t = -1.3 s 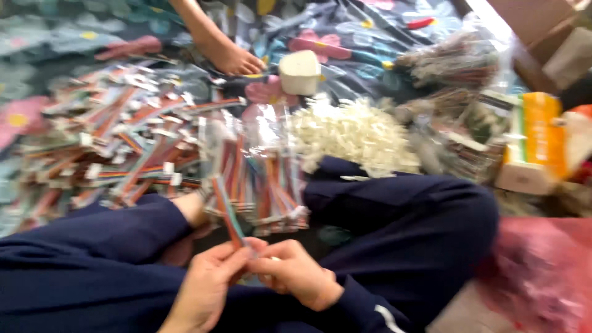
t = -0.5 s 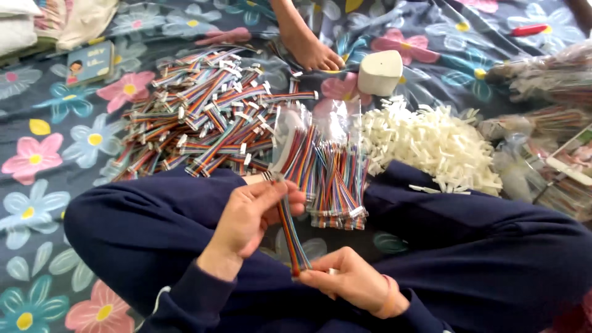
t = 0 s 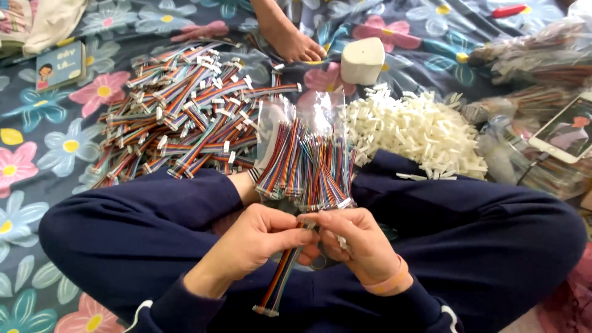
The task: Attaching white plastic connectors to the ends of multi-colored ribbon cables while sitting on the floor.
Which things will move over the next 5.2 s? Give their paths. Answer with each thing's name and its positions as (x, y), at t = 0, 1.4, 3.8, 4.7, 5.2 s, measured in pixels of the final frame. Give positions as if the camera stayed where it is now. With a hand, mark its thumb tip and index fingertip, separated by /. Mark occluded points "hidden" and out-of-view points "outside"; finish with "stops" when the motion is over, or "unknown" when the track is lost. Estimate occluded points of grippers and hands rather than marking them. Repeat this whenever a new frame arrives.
multi-colored ribbon cable: (284, 267) (287, 272) hidden (278, 242) (273, 243)
handful of white plastic connectors: (343, 243) (349, 228) hidden (360, 232) (359, 233)
left hand: (309, 239)/(316, 245) (314, 247)/(321, 259) (317, 225)/(317, 229) (317, 235)/(314, 247) (314, 235)/(312, 246)
right hand: (327, 218)/(306, 220) (322, 220)/(313, 230) (328, 209)/(309, 200) (339, 228)/(328, 226) (336, 228)/(326, 225)

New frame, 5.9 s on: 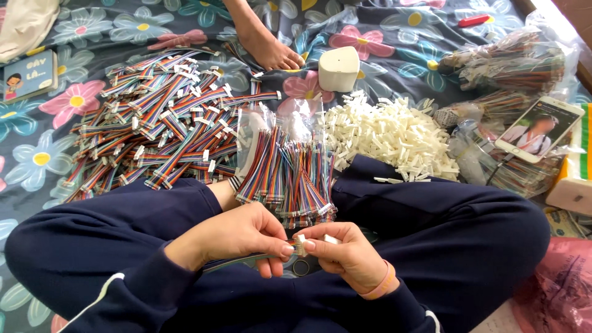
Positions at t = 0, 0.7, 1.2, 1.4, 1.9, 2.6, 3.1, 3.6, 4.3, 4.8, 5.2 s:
multi-colored ribbon cable: (248, 259) (246, 263) (243, 267) (257, 260) (289, 244) (288, 247) (280, 243) (288, 241) (263, 243) hidden hidden
handful of white plastic connectors: (331, 240) (328, 239) (324, 241) (327, 237) (326, 243) (323, 245) (325, 241) (330, 238) (328, 237) (323, 237) (317, 234)
left hand: (286, 254)/(282, 262) (286, 257)/(285, 265) (288, 257)/(286, 267) (291, 250)/(293, 263) (289, 252)/(284, 268) (287, 255)/(282, 270) (288, 248)/(280, 251) (291, 252)/(287, 246) (289, 245)/(291, 230) (293, 216)/(274, 216) (287, 215)/(277, 216)
right hand: (309, 246)/(300, 241) (308, 245)/(300, 242) (303, 249)/(299, 248) (305, 245)/(302, 243) (301, 249)/(299, 246) (299, 250)/(297, 249) (303, 243)/(300, 239) (310, 236)/(307, 233) (308, 235)/(306, 234) (315, 206)/(307, 198) (304, 212)/(300, 194)

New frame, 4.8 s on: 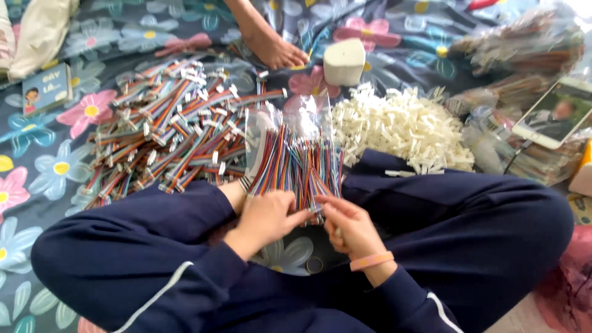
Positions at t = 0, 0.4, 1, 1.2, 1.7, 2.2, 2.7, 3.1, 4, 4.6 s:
multi-colored ribbon cable: hidden hidden (305, 196) (310, 193) (290, 175) (294, 183) (283, 195) (281, 202) (287, 268) (279, 266)
handful of white plastic connectors: (339, 235) (333, 232) (326, 234) (323, 234) (316, 236) hidden hidden hidden (354, 253) hidden
left hand: (308, 214)/(289, 215) (301, 214)/(292, 215) (249, 191)/(249, 204) (178, 156)/(184, 161) (262, 203)/(269, 206) (302, 229)/(320, 219) (293, 203)/(305, 207) (271, 179)/(284, 187) (311, 240)/(322, 243) (310, 233)/(314, 244)
right hand: (329, 204)/(321, 196) (319, 210)/(314, 192) (321, 204)/(308, 199) (326, 202)/(316, 194) (310, 215)/(289, 210) (307, 236)/(307, 243) (306, 245)/(308, 251) (306, 254)/(302, 256) (328, 221)/(306, 223) (326, 212)/(306, 218)

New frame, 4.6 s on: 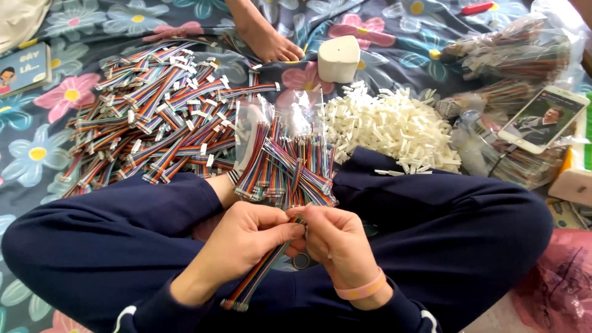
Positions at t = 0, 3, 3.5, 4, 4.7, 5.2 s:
multi-colored ribbon cable: (263, 265) hidden hidden (266, 185) (269, 183) (272, 183)

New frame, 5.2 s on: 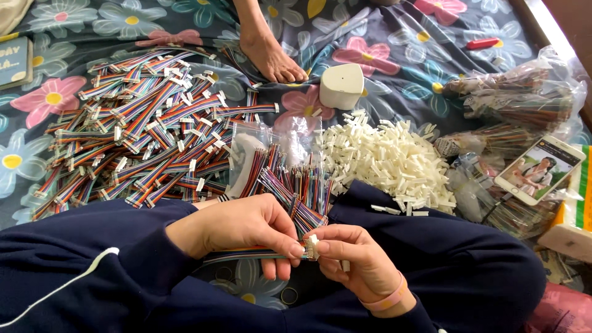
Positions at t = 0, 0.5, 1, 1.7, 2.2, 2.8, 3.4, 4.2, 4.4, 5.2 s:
multi-colored ribbon cable: (252, 254) (250, 255) (248, 251) hidden hidden (286, 233) hidden hidden hidden hidden
multi-colored ribbon cable: hidden hidden hidden hidden hidden hidden (279, 255) (315, 217) (315, 215) (280, 273)
white plastic connector: (313, 244) (309, 243) (304, 244) (300, 246) (298, 246) (303, 234) hidden hidden hidden hidden
handful of white plastic connectors: hidden hidden hidden (326, 249) (325, 246) (328, 241) (329, 263) (330, 299) (338, 280) hidden
left hand: (295, 256)/(293, 265) (292, 254)/(289, 263) (290, 252)/(287, 259) (290, 254)/(287, 264) (286, 252)/(278, 268) (290, 241)/(282, 254) (262, 248)/(253, 251) (312, 268)/(321, 256) (314, 266)/(330, 260) (301, 237)/(306, 249)
right hand: (322, 247)/(312, 239) (320, 246)/(309, 239) (313, 248)/(306, 241) (304, 248)/(300, 245) (300, 253)/(297, 249) (306, 239)/(302, 233) (274, 274)/(280, 288) (318, 276)/(312, 289) (316, 276)/(311, 288) (327, 265)/(312, 265)

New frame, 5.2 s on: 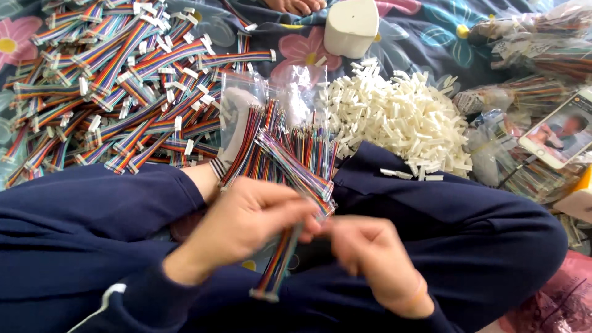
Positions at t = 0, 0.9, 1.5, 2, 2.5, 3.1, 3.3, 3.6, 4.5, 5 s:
multi-colored ribbon cable: (282, 252) (281, 268) (277, 273) (274, 278) (269, 274) (309, 218) (311, 219) (312, 218) (311, 216) (256, 266)
handful of white plastic connectors: hidden (344, 246) (339, 249) (336, 251) (339, 252) (342, 254) (341, 254) (339, 256) (339, 250) (332, 241)
left hand: (306, 211)/(312, 223) (314, 243)/(323, 248) (317, 246)/(325, 255) (313, 245)/(321, 253) (308, 243)/(312, 252) (305, 227)/(314, 230) (305, 228)/(313, 228) (307, 225)/(314, 224) (307, 225)/(315, 228) (296, 243)/(304, 251)
right hand: (333, 238)/(316, 237) (332, 216)/(322, 236) (322, 222)/(315, 226) (325, 221)/(313, 235) (325, 223)/(308, 229) (335, 220)/(319, 226) (331, 222)/(318, 219) (331, 223)/(315, 217) (331, 219)/(318, 223) (327, 230)/(313, 204)

